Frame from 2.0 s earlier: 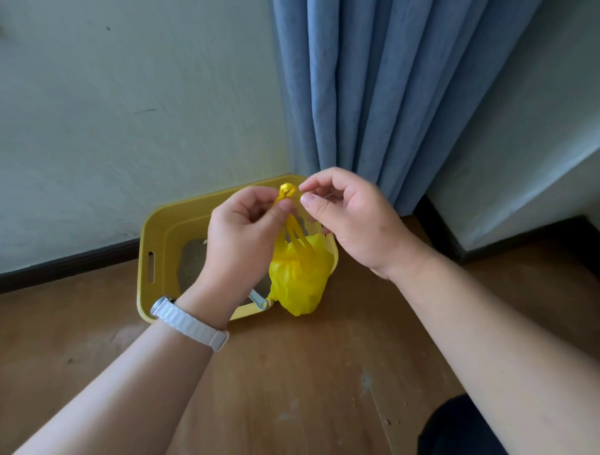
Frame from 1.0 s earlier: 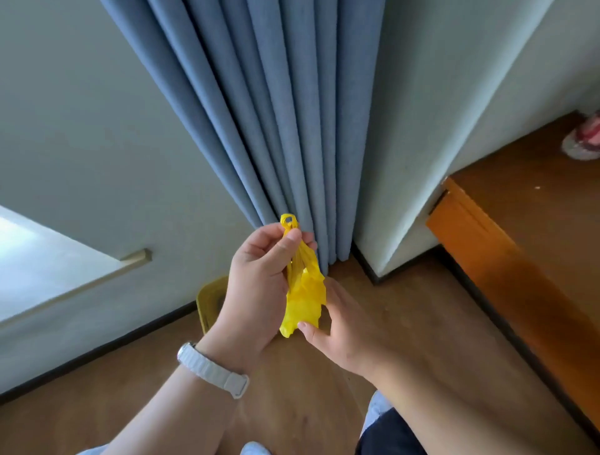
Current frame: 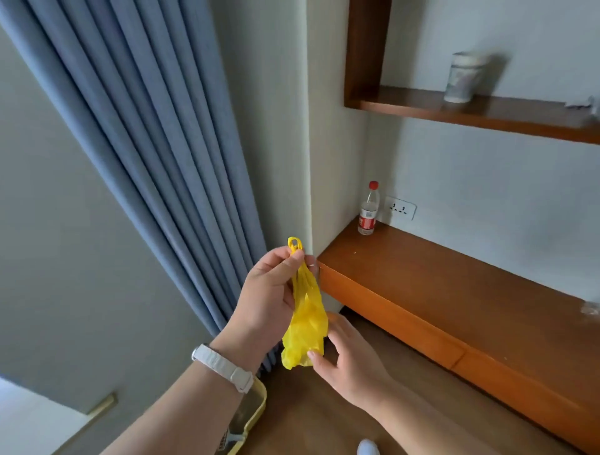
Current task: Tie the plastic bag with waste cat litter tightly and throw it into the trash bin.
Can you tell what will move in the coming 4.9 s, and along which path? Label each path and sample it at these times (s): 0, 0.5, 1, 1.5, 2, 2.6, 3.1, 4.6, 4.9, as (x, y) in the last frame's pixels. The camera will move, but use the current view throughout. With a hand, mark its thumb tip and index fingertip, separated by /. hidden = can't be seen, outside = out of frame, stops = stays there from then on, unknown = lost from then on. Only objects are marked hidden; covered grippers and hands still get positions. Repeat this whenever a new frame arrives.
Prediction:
small yellow plastic waste bag: (306, 321) (430, 410) outside hidden hidden hidden hidden hidden hidden
left hand: (304, 255)/(306, 256) (529, 375)/(525, 367) unknown
right hand: (308, 350)/(307, 326) outside/(455, 432) unknown

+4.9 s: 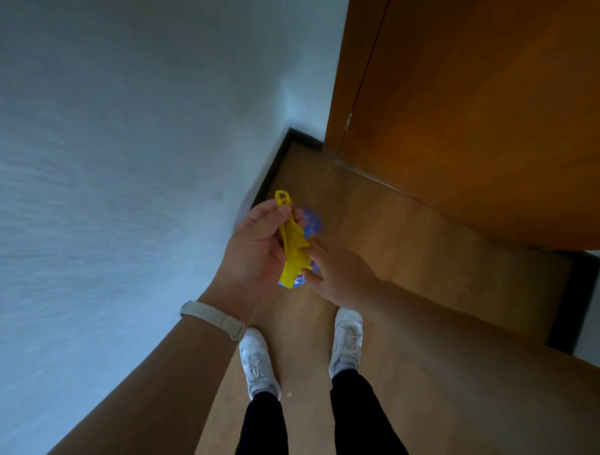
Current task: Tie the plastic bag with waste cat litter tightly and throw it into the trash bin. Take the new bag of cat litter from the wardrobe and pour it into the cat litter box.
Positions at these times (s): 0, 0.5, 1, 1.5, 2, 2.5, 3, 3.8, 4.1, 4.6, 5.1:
small yellow plastic waste bag: (294, 250) (282, 243) (284, 258) stops
left hand: (289, 210)/(293, 208) (278, 245)/(283, 250) (277, 261)/(266, 241) (221, 296)/(222, 249) unknown
right hand: (303, 272)/(304, 257) (303, 260)/(304, 250) (315, 254)/(318, 240) (308, 278)/(322, 246) unknown

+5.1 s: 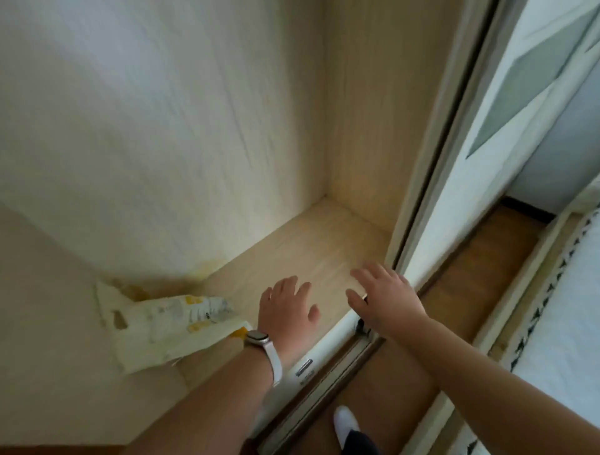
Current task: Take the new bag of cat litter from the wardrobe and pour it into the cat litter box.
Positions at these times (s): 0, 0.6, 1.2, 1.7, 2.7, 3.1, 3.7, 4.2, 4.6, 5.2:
white and yellow cat litter bag: (173, 326) (173, 326) (171, 328) (184, 324) (255, 338) (252, 342) (267, 352) outside outside outside
left hand: (315, 302)/(310, 280) (175, 322)/(153, 315) (151, 359)/(156, 366) (182, 338)/(184, 339) (210, 349)/(219, 355) (219, 364)/(217, 350) (213, 355)/(226, 368) outside outside outside
right hand: (347, 288)/(350, 269) (221, 297)/(218, 284) (117, 327)/(126, 321) (139, 327)/(143, 328) (247, 303)/(252, 304) (254, 301)/(260, 300) (255, 306)/(273, 301) (243, 444)/(262, 419) outside outside

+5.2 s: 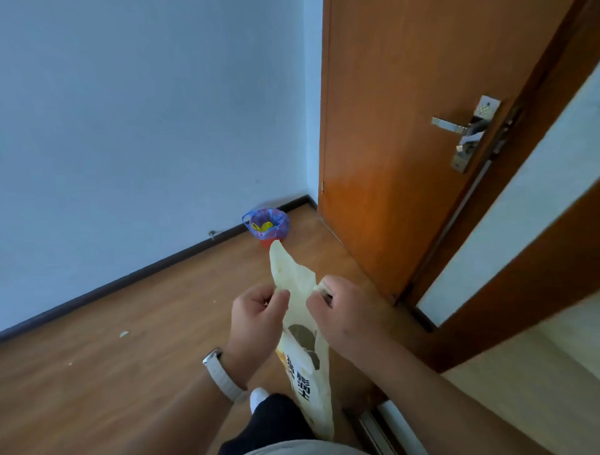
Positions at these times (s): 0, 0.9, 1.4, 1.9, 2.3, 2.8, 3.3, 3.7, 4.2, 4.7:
white and yellow cat litter bag: (303, 347) (157, 207) (77, 205) outside outside outside outside outside hidden hidden
left hand: (285, 294)/(272, 316) (132, 195)/(130, 212) (33, 215)/(39, 227) outside outside outside outside outside unknown
right hand: (312, 291)/(328, 309) (170, 184)/(183, 187) (81, 183)/(95, 178) outside outside outside outside outside unknown

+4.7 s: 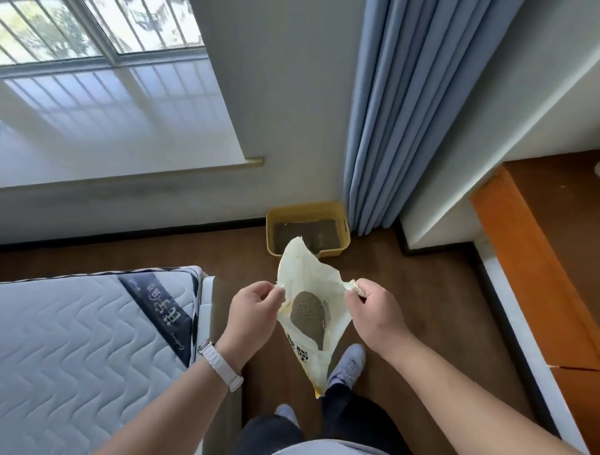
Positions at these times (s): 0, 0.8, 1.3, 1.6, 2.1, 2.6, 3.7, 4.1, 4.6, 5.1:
white and yellow cat litter bag: (311, 314) (316, 253) (322, 263) (332, 266) (343, 268) (343, 267) (332, 269) (326, 265) (323, 256) (334, 260)
left hand: (279, 287)/(284, 303) (302, 251)/(303, 260) (315, 256)/(318, 261) (333, 245)/(329, 251) (348, 256)/(350, 251) (347, 249)/(341, 249) (332, 255)/(339, 245) (325, 247)/(332, 245) (319, 236)/(327, 229) (339, 256)/(341, 246)
right hand: (352, 290)/(367, 306) (340, 253)/(342, 252) (334, 259)/(338, 261) (337, 250)/(342, 253) (344, 262)/(347, 257) (355, 260)/(352, 250) (337, 248)/(337, 251) (324, 278)/(329, 272) (333, 275)/(333, 279) (338, 254)/(344, 260)

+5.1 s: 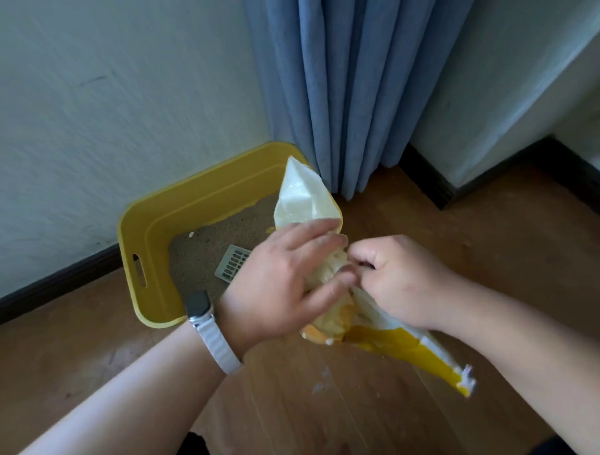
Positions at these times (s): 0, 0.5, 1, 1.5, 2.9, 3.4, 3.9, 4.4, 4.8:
white and yellow cat litter bag: (337, 291) (334, 277) (320, 253) (341, 227) (352, 177) (322, 186) (336, 187) (351, 189) (355, 182)
left hand: (350, 271)/(339, 234) (308, 250)/(330, 229) (295, 211)/(299, 202) (298, 178)/(295, 177) (366, 102)/(343, 126) (292, 103)/(286, 131) (283, 112)/(270, 137) (327, 203)/(305, 153) (312, 166)/(301, 159)
right hand: (341, 265)/(369, 278) (337, 240)/(366, 261) (381, 249)/(408, 248) (415, 194)/(426, 212) (402, 215)/(410, 198) (391, 210)/(403, 221) (418, 168)/(425, 183) (440, 151)/(447, 168) (433, 129)/(438, 147)

